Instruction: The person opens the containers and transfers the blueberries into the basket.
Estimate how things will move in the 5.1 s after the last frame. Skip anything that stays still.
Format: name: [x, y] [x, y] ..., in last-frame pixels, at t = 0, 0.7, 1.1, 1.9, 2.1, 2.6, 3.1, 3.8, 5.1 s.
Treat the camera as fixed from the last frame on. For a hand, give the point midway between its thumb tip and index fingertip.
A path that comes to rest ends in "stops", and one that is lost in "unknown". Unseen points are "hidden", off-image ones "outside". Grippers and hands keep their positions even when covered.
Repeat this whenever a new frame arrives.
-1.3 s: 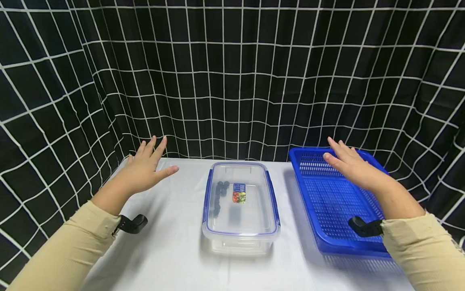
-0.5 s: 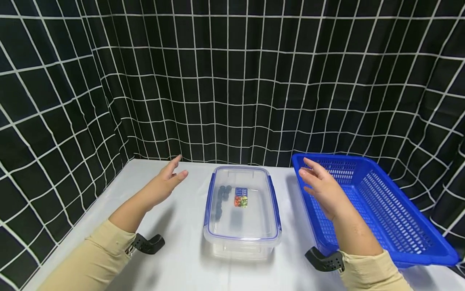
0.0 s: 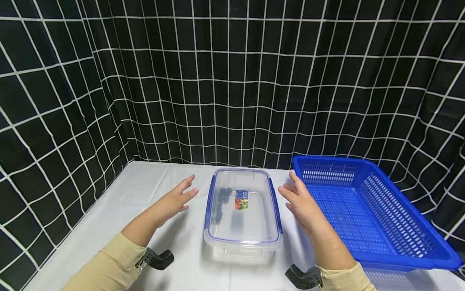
left hand: [210, 178] [215, 189] [221, 192] [222, 195] [222, 195] [223, 197] [221, 201] [222, 203] [221, 199]
right hand: [291, 175] [283, 189] [281, 191] [279, 192] stops

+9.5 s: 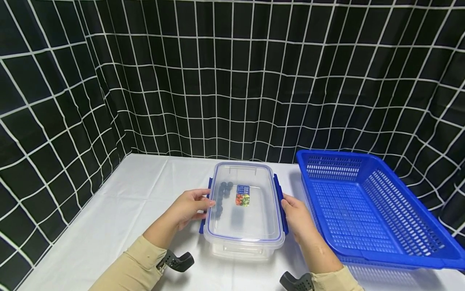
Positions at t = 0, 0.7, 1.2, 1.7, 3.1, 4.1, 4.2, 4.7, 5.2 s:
clear plastic lid with blue seal and label: [243, 201] [243, 201] [243, 201] [243, 201] [244, 200] [247, 196] [248, 196] [249, 196] [241, 189]

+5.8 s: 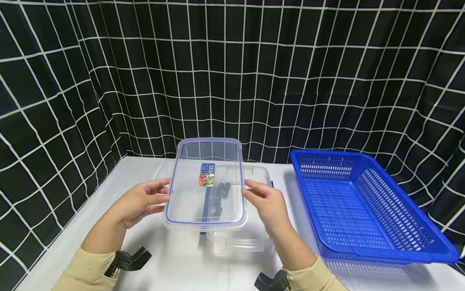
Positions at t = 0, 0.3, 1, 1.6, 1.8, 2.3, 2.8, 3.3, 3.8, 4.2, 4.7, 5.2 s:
clear plastic lid with blue seal and label: [207, 181] [191, 183] [158, 193] [144, 203] [149, 206] [156, 211] stops
left hand: [187, 186] [173, 188] [145, 200] [136, 207] [141, 209] [146, 213] [147, 211] [147, 210] [147, 203] [154, 188] [176, 178] [201, 178]
right hand: [253, 183] [239, 186] [206, 193] [191, 206] [192, 209] [197, 213] [194, 216] [190, 217] [182, 217] [181, 201] [215, 176] [263, 155]

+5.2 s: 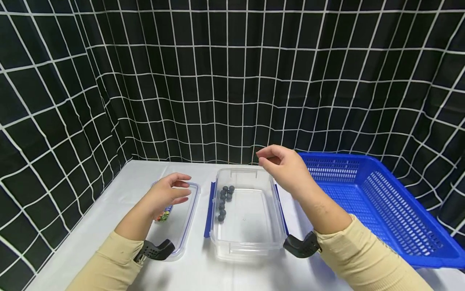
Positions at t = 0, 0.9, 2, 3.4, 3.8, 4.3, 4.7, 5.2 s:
left hand: [205, 181] [223, 198] [229, 201] [227, 200] stops
right hand: [266, 157] [288, 165] [283, 160] [240, 171] [238, 171] [235, 181] [239, 185] [241, 189]

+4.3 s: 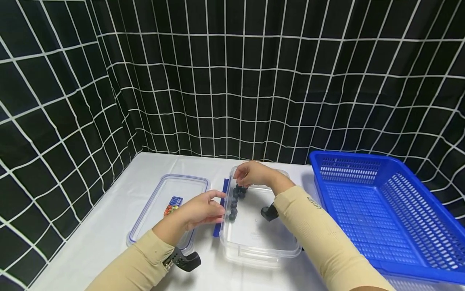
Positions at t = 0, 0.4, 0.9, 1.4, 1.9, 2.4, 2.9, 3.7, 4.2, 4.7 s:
blueberry: hidden hidden hidden hidden hidden hidden hidden [280, 156] [319, 162] [341, 173]
right hand: [247, 178] [251, 183] [252, 188] [253, 191] [253, 193] [254, 192] [251, 182] [287, 158] [324, 161] [344, 173]

